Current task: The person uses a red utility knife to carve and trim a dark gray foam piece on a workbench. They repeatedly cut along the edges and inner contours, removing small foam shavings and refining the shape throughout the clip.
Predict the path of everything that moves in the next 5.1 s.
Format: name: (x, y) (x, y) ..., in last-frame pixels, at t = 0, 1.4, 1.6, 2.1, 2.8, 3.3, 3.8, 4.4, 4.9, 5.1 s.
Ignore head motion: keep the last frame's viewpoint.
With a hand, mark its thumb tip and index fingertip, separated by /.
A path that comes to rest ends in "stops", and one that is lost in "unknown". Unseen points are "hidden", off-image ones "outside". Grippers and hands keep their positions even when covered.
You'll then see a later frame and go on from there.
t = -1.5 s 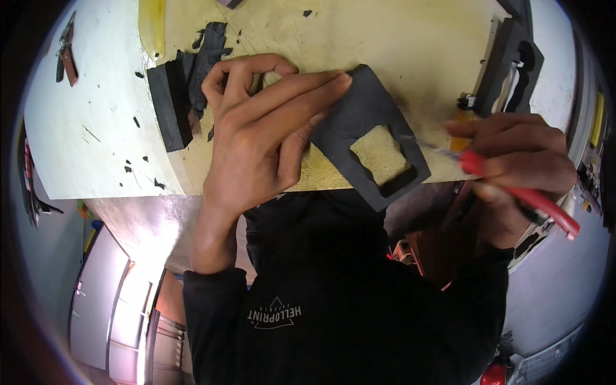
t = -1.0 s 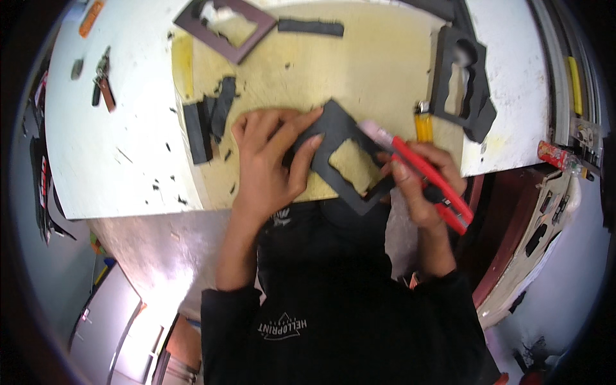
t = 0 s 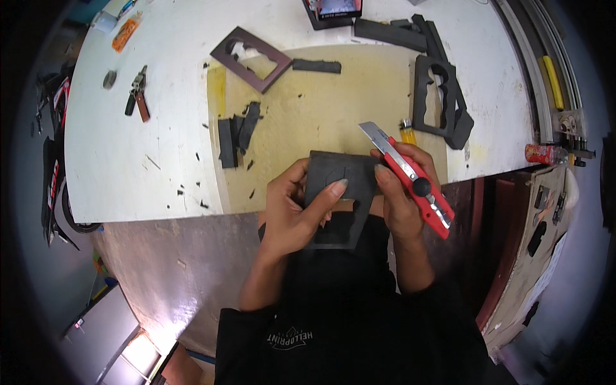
dark gray foam block with cutout and scored circle: (339, 199) (329, 244) (326, 243) (324, 201) (331, 178) (334, 180) (329, 175) (319, 182) stops
red utility knife: (408, 177) (401, 214) (397, 212) (414, 179) (386, 189) (394, 171) (378, 133) (413, 137) (406, 142) (387, 146)
left hand: (341, 184)/(335, 172) (341, 226)/(317, 173) (336, 227)/(312, 169) (331, 181)/(307, 148) (309, 168)/(300, 153) (323, 172)/(315, 139) (327, 183)/(307, 126) (314, 184)/(318, 157) stops
right hand: (380, 167)/(396, 144) (359, 201)/(378, 177) (356, 200)/(371, 176) (389, 160)/(396, 139) (366, 172)/(378, 153) (369, 180)/(376, 151) (369, 148)/(368, 120) (426, 160)/(428, 138) (406, 161)/(410, 145) (392, 159)/(375, 134)

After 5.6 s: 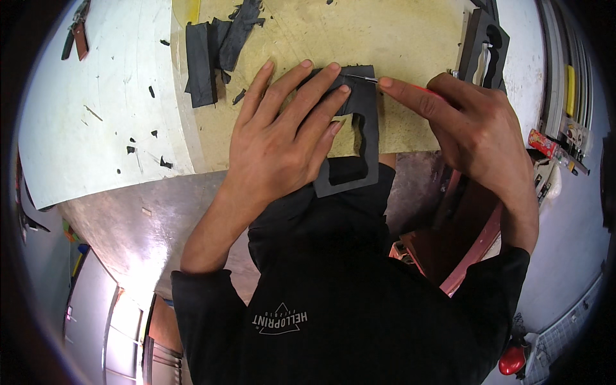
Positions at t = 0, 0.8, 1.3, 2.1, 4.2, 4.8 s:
red utility knife: (424, 93) (419, 90) (419, 105) (420, 90) (420, 112) (413, 102)
left hand: (328, 125)/(342, 93) (328, 122)/(346, 96) (324, 117)/(342, 97) (323, 117)/(342, 93) (318, 116)/(342, 90) (324, 122)/(343, 91)
right hand: (439, 113)/(389, 85) (439, 116)/(378, 78) (428, 129)/(380, 87) (436, 111)/(384, 84) (406, 150)/(381, 91) (422, 138)/(394, 89)

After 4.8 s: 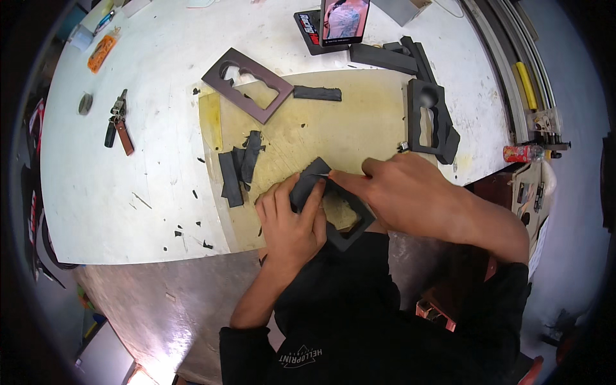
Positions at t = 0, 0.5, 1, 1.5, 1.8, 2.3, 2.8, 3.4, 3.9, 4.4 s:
dark gray foam block with cutout and scored circle: (332, 203) (330, 199) (328, 198) (329, 198) (330, 195) stops
red utility knife: (364, 179) (359, 180) (355, 186) (362, 182) (363, 182) (367, 191) (368, 193) (361, 203) (356, 209) (355, 214)
right hand: (376, 200)/(350, 175) (371, 214)/(336, 173) (378, 212)/(339, 176) (380, 206)/(344, 176) (380, 204)/(338, 178) (382, 217)/(346, 184) (367, 218)/(345, 184) (380, 226)/(345, 191) (365, 230)/(346, 193) (363, 234)/(345, 197)

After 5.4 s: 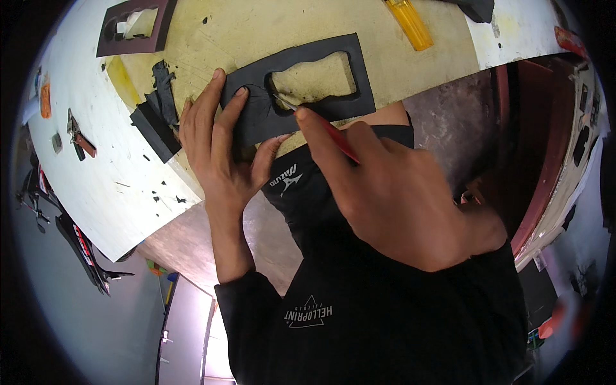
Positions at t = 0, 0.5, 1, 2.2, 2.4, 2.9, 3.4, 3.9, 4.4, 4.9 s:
dark gray foam block with cutout and scored circle: (294, 91) (291, 92) (291, 97) (286, 96) (285, 97) (288, 93) (287, 93) (285, 111) (290, 115) (292, 109)
red utility knife: (339, 140) (356, 115) (326, 139) (304, 120) (300, 121) (298, 122) (301, 121) (344, 112) (364, 91) (396, 66)
left hand: (286, 130)/(246, 88) (283, 134)/(250, 92) (277, 137)/(249, 95) (292, 133)/(248, 85) (294, 132)/(251, 87) (293, 131)/(251, 86) (294, 132)/(252, 85) (279, 130)/(256, 93) (285, 134)/(261, 98) (280, 109)/(228, 86)
right hand: (352, 162)/(320, 113) (372, 149)/(348, 98) (355, 169)/(340, 120) (319, 160)/(311, 115) (318, 160)/(305, 119) (325, 167)/(299, 117) (329, 172)/(303, 121) (366, 147)/(349, 93) (377, 130)/(371, 77) (369, 109)/(382, 79)

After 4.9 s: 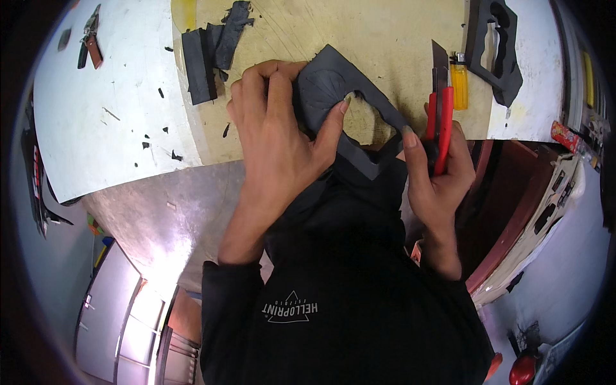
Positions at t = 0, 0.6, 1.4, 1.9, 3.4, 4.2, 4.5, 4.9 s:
dark gray foam block with cutout and scored circle: (347, 112) (356, 161) (351, 184) (351, 176) (336, 170) (340, 172) (335, 165) (341, 167)
red utility knife: (441, 114) (418, 110) (415, 128) (411, 116) (410, 117) (456, 214) (409, 231) (393, 234)
left hand: (332, 107)/(304, 63) (367, 140)/(333, 97) (366, 161)/(321, 115) (359, 157)/(341, 110) (315, 155)/(349, 124) (329, 159)/(348, 120) (323, 144)/(351, 112) (327, 148)/(355, 117)
right hand: (407, 138)/(425, 119) (382, 162)/(395, 111) (385, 179)/(384, 130) (393, 166)/(374, 123) (368, 160)/(386, 114) (474, 280)/(475, 193) (385, 246)/(431, 207) (379, 230)/(396, 215)

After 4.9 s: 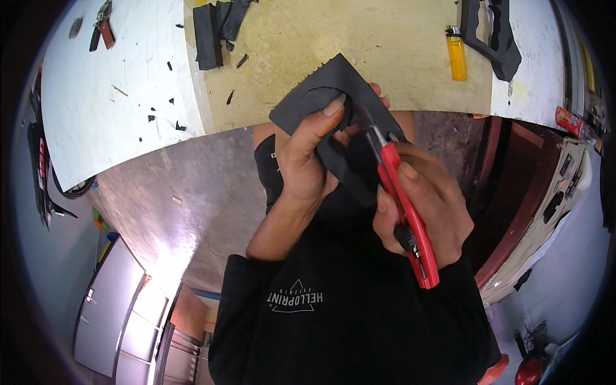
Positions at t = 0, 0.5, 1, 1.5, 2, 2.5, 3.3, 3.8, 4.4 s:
dark gray foam block with cutout and scored circle: (342, 127) (343, 109) (360, 102) (363, 100) (358, 104) (347, 109) (353, 107) (355, 126) (356, 122)
red utility knife: (398, 188) (444, 137) (463, 108) (458, 86) (466, 96) (457, 126) (459, 107) (454, 89) (460, 99)
left hand: (326, 106)/(354, 80) (306, 93)/(318, 68) (308, 89)/(319, 71) (320, 104)/(316, 72) (335, 113)/(314, 75) (324, 103)/(307, 83) (333, 105)/(315, 73) (263, 108)/(338, 104) (276, 101)/(310, 96)
right hand: (383, 188)/(400, 161) (433, 122)/(456, 93) (440, 83)/(457, 64) (430, 64)/(445, 48) (434, 68)/(453, 50) (424, 101)/(461, 74) (429, 86)/(459, 64) (420, 71)/(434, 45) (419, 80)/(439, 55)

